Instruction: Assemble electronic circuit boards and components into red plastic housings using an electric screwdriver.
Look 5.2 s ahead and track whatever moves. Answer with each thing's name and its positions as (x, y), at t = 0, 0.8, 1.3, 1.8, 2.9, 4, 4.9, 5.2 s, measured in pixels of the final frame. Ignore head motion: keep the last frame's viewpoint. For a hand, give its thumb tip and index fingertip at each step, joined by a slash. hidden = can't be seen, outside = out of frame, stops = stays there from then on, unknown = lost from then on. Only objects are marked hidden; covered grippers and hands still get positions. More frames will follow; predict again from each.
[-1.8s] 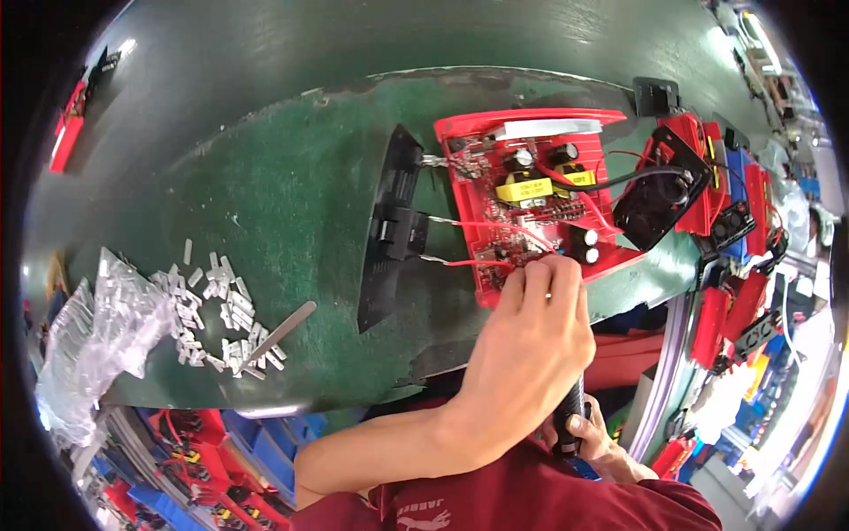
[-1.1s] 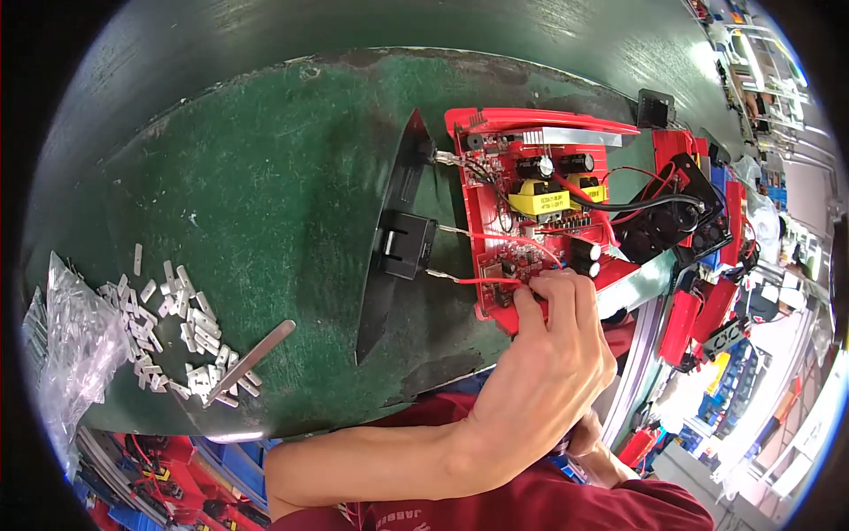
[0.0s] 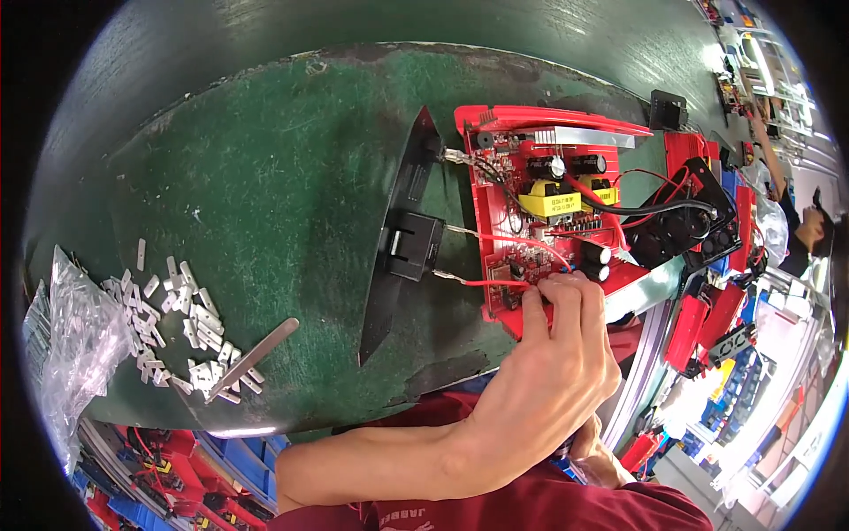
red housing with circuit board and black end panels: (550, 212) (555, 209) (537, 214) (525, 199) (494, 172) (544, 202) (538, 194) (496, 174)
black electric screwdriver: hidden (559, 425) (529, 391) (501, 379) (522, 392) (605, 369) (598, 362) (505, 371)
left hand: (553, 346)/(555, 295) (558, 338)/(568, 291) (257, 388)/(247, 361) (545, 303)/(561, 276) (510, 281)/(520, 254) (551, 326)/(550, 311) (548, 325)/(553, 303) (536, 307)/(548, 281)
right hand: (583, 355)/(524, 372) (589, 398)/(531, 403) (561, 403)/(511, 394) (510, 426)/(502, 377) (550, 387)/(504, 430) (612, 380)/(581, 349) (594, 388)/(566, 359) (500, 423)/(506, 382)

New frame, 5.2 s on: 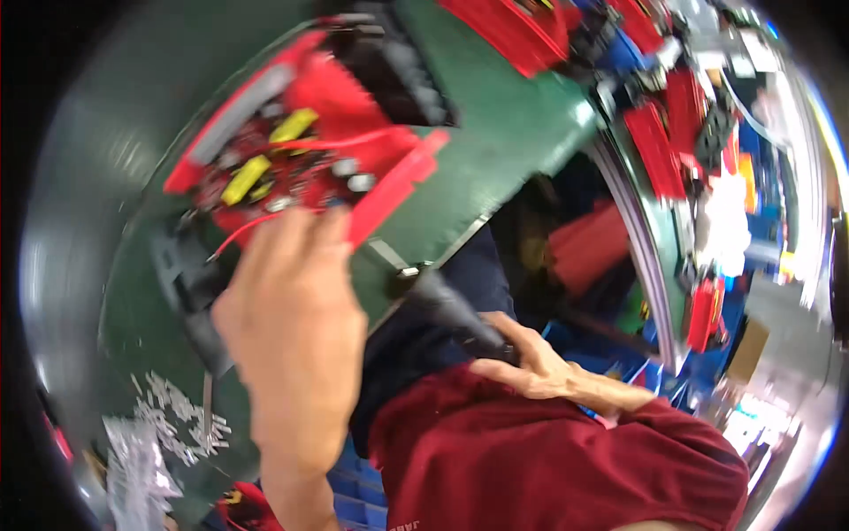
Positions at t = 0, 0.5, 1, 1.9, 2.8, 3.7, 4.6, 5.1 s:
red housing with circuit board and black end panels: (302, 162) (270, 182) (258, 182) (338, 153) (271, 185) (270, 189) (301, 177) (299, 161)
black electric screwdriver: (451, 313) (409, 330) (408, 335) (484, 307) (390, 342) (394, 353) (421, 359) (434, 349)
left hand: (328, 256)/(323, 226) (310, 245)/(305, 218) (313, 245)/(307, 212) (138, 381)/(133, 377) (241, 257)/(239, 245) (226, 264)/(228, 251) (284, 319)/(292, 266) (309, 304)/(299, 263)
right hand: (471, 369)/(465, 324) (466, 341)/(431, 337) (467, 332)/(428, 339) (522, 320)/(485, 322) (447, 357)/(419, 337) (448, 362)/(417, 366) (455, 345)/(428, 389) (466, 328)/(413, 393)

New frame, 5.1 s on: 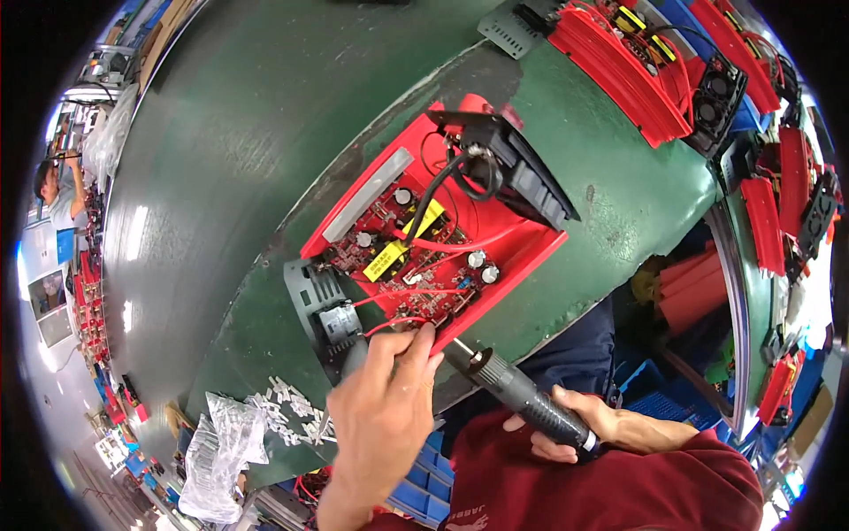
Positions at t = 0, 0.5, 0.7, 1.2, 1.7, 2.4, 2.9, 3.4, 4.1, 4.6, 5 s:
red housing with circuit board and black end panels: (427, 239) (442, 212) (464, 261) (428, 264) (384, 253) (378, 262) stops
black electric screwdriver: (527, 398) (627, 227) (586, 149) (586, 149) (586, 149) (586, 149) (586, 149) (586, 149) (561, 333) (483, 381) (501, 392)
metal tweezers: (322, 425) (322, 425) (322, 425) (322, 425) (322, 425) (304, 439) (288, 441) (337, 414) (320, 329) (332, 335) (325, 323)
small metal clamp bar: hidden hidden hidden hidden hidden hidden (321, 417) (412, 392) hidden hidden hidden
left hand: (431, 363)/(426, 333) (386, 257)/(363, 299) (281, 334)/(327, 380) (351, 306)/(311, 254) (252, 254)/(208, 216) (321, 433)/(305, 428) (291, 437)/(288, 420) (355, 409)/(338, 391) (337, 313)/(325, 301) (355, 305)/(336, 296) (348, 299)/(327, 287)
right hand: (557, 384)/(501, 427) (633, 292)/(644, 239) (577, 291)/(592, 241) (485, 351)/(452, 335) (490, 287)/(448, 290) (291, 363)/(288, 360) (322, 411)/(318, 402) (427, 398)/(402, 389) (565, 397)/(573, 353) (516, 425)/(516, 378) (542, 367)/(506, 419)

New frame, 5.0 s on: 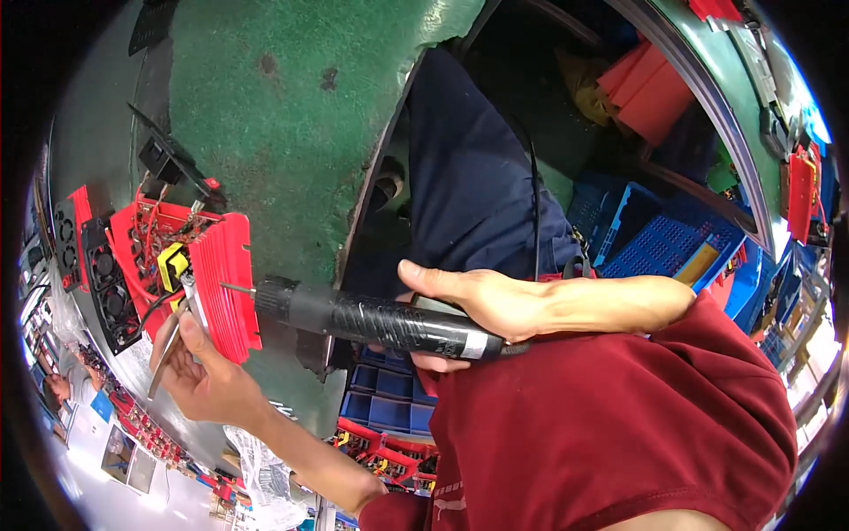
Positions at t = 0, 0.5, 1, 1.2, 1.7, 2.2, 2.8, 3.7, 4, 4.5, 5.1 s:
red housing with circuit board and black end panels: (186, 276) (186, 276) (186, 276) (186, 276) (221, 262) (228, 252) (226, 272) (208, 289) (212, 281) (190, 290) (151, 304)
black electric screwdriver: (371, 320) (423, 300) (448, 305) (433, 303) (433, 302) (444, 277) (412, 301) (358, 333) (385, 340) (425, 336) (407, 315)
metal tweezers: (166, 353) (246, 359) (263, 370) (235, 399) (297, 330) (295, 299) (262, 405) stops
left hand: (177, 321)/(169, 319) (245, 334)/(226, 338) (258, 333)/(226, 340) (219, 370)/(205, 356) (273, 333)/(235, 302) (262, 322)/(238, 294) (233, 404)/(227, 402) (224, 338)/(215, 322) (251, 336)/(242, 327) (277, 340)/(255, 332) (266, 351)/(234, 318)
right hand: (396, 272)/(390, 350) (473, 289)/(453, 300) (483, 264)/(478, 335) (478, 319)/(473, 328) (477, 300)/(463, 296) (463, 241)/(456, 318) (460, 302)/(436, 284) (408, 337)/(399, 314) (418, 313)/(452, 363) (449, 296)/(458, 362) (424, 271)/(428, 341)

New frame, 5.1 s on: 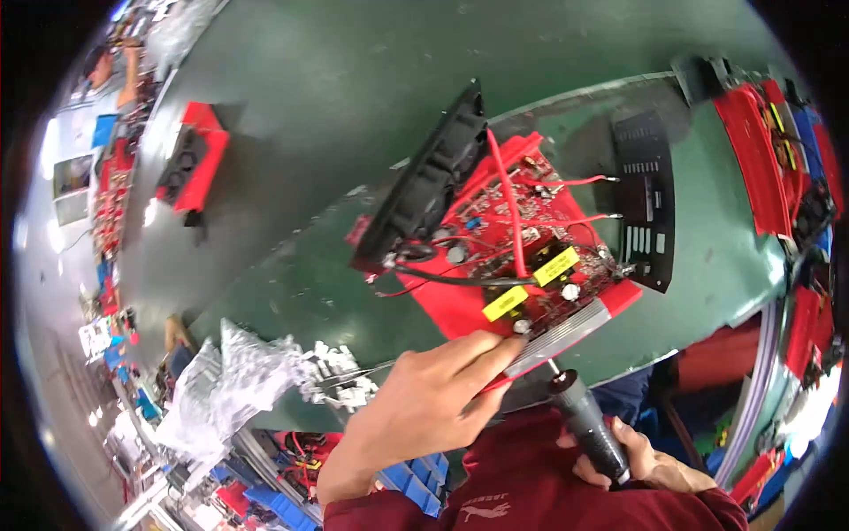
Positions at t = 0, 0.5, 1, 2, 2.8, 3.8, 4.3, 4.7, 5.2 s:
red housing with circuit board and black end panels: (511, 259) (232, 104) stops
black electric screwdriver: (588, 425) (583, 405) (591, 381) (752, 302) (752, 302) (720, 254) (613, 399) (593, 400) (596, 404)
red housing with circuit board and black end panels: (194, 159) (173, 183) (201, 201) (660, 389) (588, 288) (559, 253) stops
left hand: (497, 381)/(512, 339) (184, 185)/(156, 170) (192, 218)/(171, 205) (736, 274)/(676, 241) (475, 308)/(449, 275) (316, 353)/(310, 348) (460, 352)/(455, 351) (554, 317)/(560, 293) (534, 298)/(540, 276)
right hand: (620, 410)/(554, 441) (618, 413)/(584, 403) (622, 402)/(596, 377) (681, 381)/(747, 305) (641, 373)/(636, 368) (724, 277)/(752, 247) (589, 445)/(602, 412) (592, 432)/(586, 403) (611, 418)/(578, 414)

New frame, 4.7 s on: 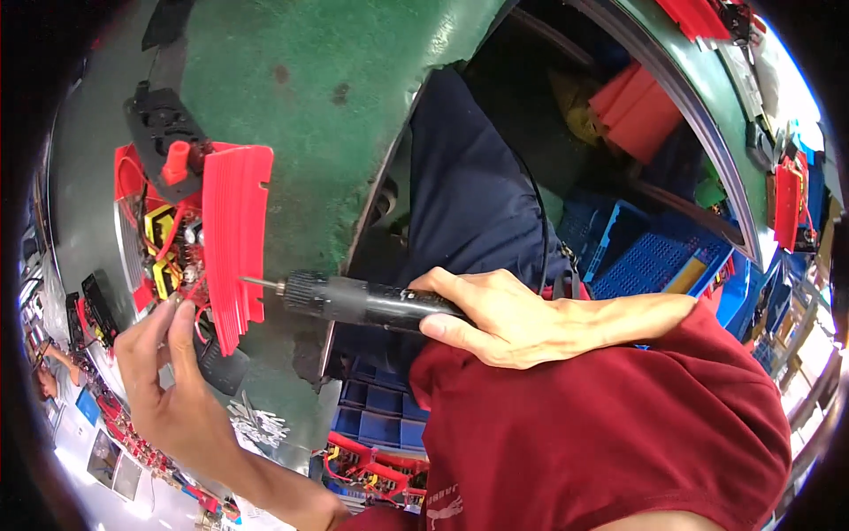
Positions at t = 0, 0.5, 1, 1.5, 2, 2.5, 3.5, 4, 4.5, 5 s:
black electric screwdriver: (367, 303) (354, 312) (410, 284) (458, 297) (453, 299) (459, 298) hidden hidden hidden hidden
red housing with circuit board and black end panels: (199, 239) (198, 246) (197, 211) (215, 210) (214, 211) (212, 214) (219, 207) stops
left hand: (173, 316)/(159, 303) (193, 298)/(188, 278) (255, 297)/(226, 257) (276, 297)/(233, 260) (274, 300)/(232, 259) (274, 302)/(231, 260) (276, 288)/(248, 270) (274, 290)/(254, 277) (269, 285)/(249, 277) (273, 287)/(256, 283)
right hand: (422, 329)/(413, 294) (405, 306)/(402, 316) (449, 248)/(437, 309) (479, 257)/(470, 309) (470, 265)/(467, 305) (479, 266)/(470, 305) (434, 322)/(484, 324) (479, 313)/(491, 312) (451, 339)/(474, 281) (511, 242)/(504, 262)

